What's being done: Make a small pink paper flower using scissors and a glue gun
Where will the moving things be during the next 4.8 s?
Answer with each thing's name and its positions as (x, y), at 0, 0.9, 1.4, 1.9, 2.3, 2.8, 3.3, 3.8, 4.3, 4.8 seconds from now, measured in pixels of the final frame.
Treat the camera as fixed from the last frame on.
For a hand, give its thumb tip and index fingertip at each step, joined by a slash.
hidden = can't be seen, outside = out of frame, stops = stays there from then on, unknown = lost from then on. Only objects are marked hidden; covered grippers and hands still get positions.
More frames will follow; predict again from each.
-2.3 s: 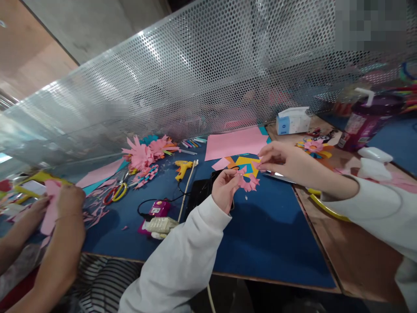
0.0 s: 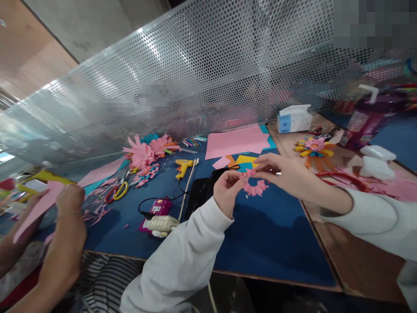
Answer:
pink folded paper flower ring: (254, 183) (258, 187) (260, 190) (260, 191) (258, 192) (258, 193) (258, 193) (259, 193) (257, 190) (258, 190)
left hand: (247, 177)/(241, 176) (255, 182)/(248, 180) (256, 184)/(251, 182) (258, 185)/(253, 183) (256, 185)/(253, 189) (256, 185)/(252, 191) (258, 184)/(253, 191) (260, 185)/(256, 190) (257, 183)/(255, 187) (257, 187)/(259, 189)
right hand: (256, 172)/(252, 166) (266, 176)/(261, 184) (267, 180)/(260, 187) (268, 184)/(265, 192) (266, 187)/(264, 195) (265, 188)/(264, 196) (265, 187)/(264, 196) (262, 185)/(266, 197) (259, 185)/(258, 189) (262, 191)/(261, 189)

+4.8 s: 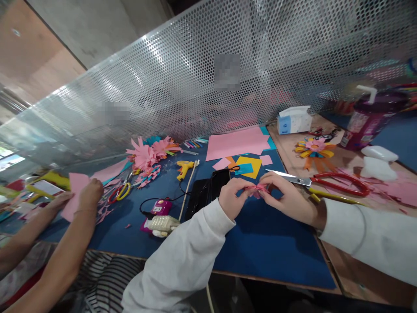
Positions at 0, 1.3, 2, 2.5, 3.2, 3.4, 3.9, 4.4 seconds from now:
pink folded paper flower ring: (257, 190) (261, 209) (259, 204) (259, 205) (259, 208) (258, 204) stops
yellow hot glue gun: (185, 167) hidden hidden (284, 160) (293, 163) (291, 165) (285, 170) (282, 172)
right hand: (260, 192)/(259, 190) (256, 198)/(259, 203) (261, 175)/(257, 175) (268, 164)/(259, 165) (275, 173)/(269, 179) (274, 177)/(271, 190) (268, 183)/(269, 196) (267, 185)/(267, 193)

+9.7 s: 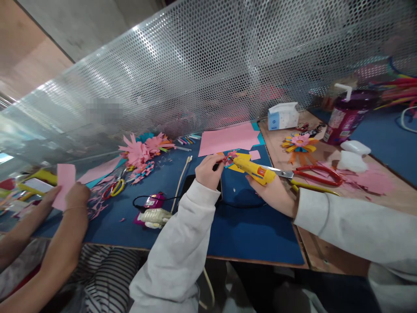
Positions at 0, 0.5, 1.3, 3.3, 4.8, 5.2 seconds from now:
pink folded paper flower ring: (229, 158) (230, 158) (229, 159) (234, 180) (279, 210) (279, 210)
yellow hot glue gun: (254, 170) (254, 170) (253, 171) (171, 172) stops
left hand: (222, 159)/(226, 158) (223, 159)/(225, 158) (224, 160)/(227, 159) (229, 177)/(228, 175) (274, 204)/(268, 206) (273, 204)/(266, 206)

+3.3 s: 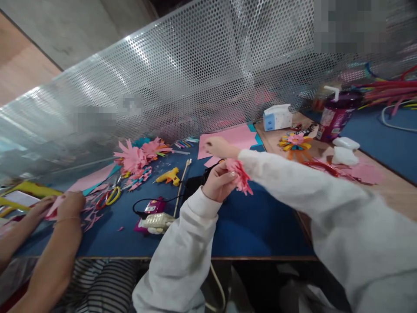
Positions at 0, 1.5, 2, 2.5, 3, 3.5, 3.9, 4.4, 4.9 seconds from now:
pink folded paper flower ring: (239, 177) (284, 203) (283, 204) (283, 204) (281, 203) stops
left hand: (236, 173)/(232, 173) (278, 199)/(272, 201) (277, 198)/(271, 202) (278, 200)/(272, 204) (277, 200)/(272, 204) (278, 200)/(273, 203) (278, 200)/(273, 203) (278, 199)/(274, 199) (277, 201)/(277, 199)

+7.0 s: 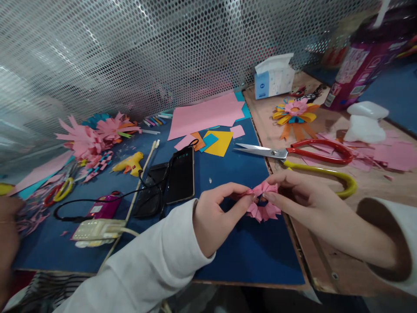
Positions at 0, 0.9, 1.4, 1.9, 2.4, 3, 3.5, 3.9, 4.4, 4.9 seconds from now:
pink folded paper flower ring: (263, 202) (262, 205) (262, 210) (259, 205) (263, 211) (265, 212) (281, 225) (283, 238) (285, 253) (270, 215)
left hand: (252, 196)/(256, 196) (252, 197)/(255, 197) (255, 198)/(258, 201) (251, 195)/(254, 195) (256, 200)/(258, 201) (256, 203)/(258, 203) (260, 220)/(268, 205) (235, 181)/(261, 206) (255, 220)/(276, 215) (260, 219)/(268, 224)
right hand: (265, 192)/(262, 192) (266, 193)/(264, 203) (264, 196)/(266, 210) (263, 198)/(259, 205) (266, 200)/(270, 217) (263, 206)/(263, 207) (295, 219)/(292, 224) (299, 248)/(297, 262) (301, 240)/(299, 244) (272, 219)/(262, 202)

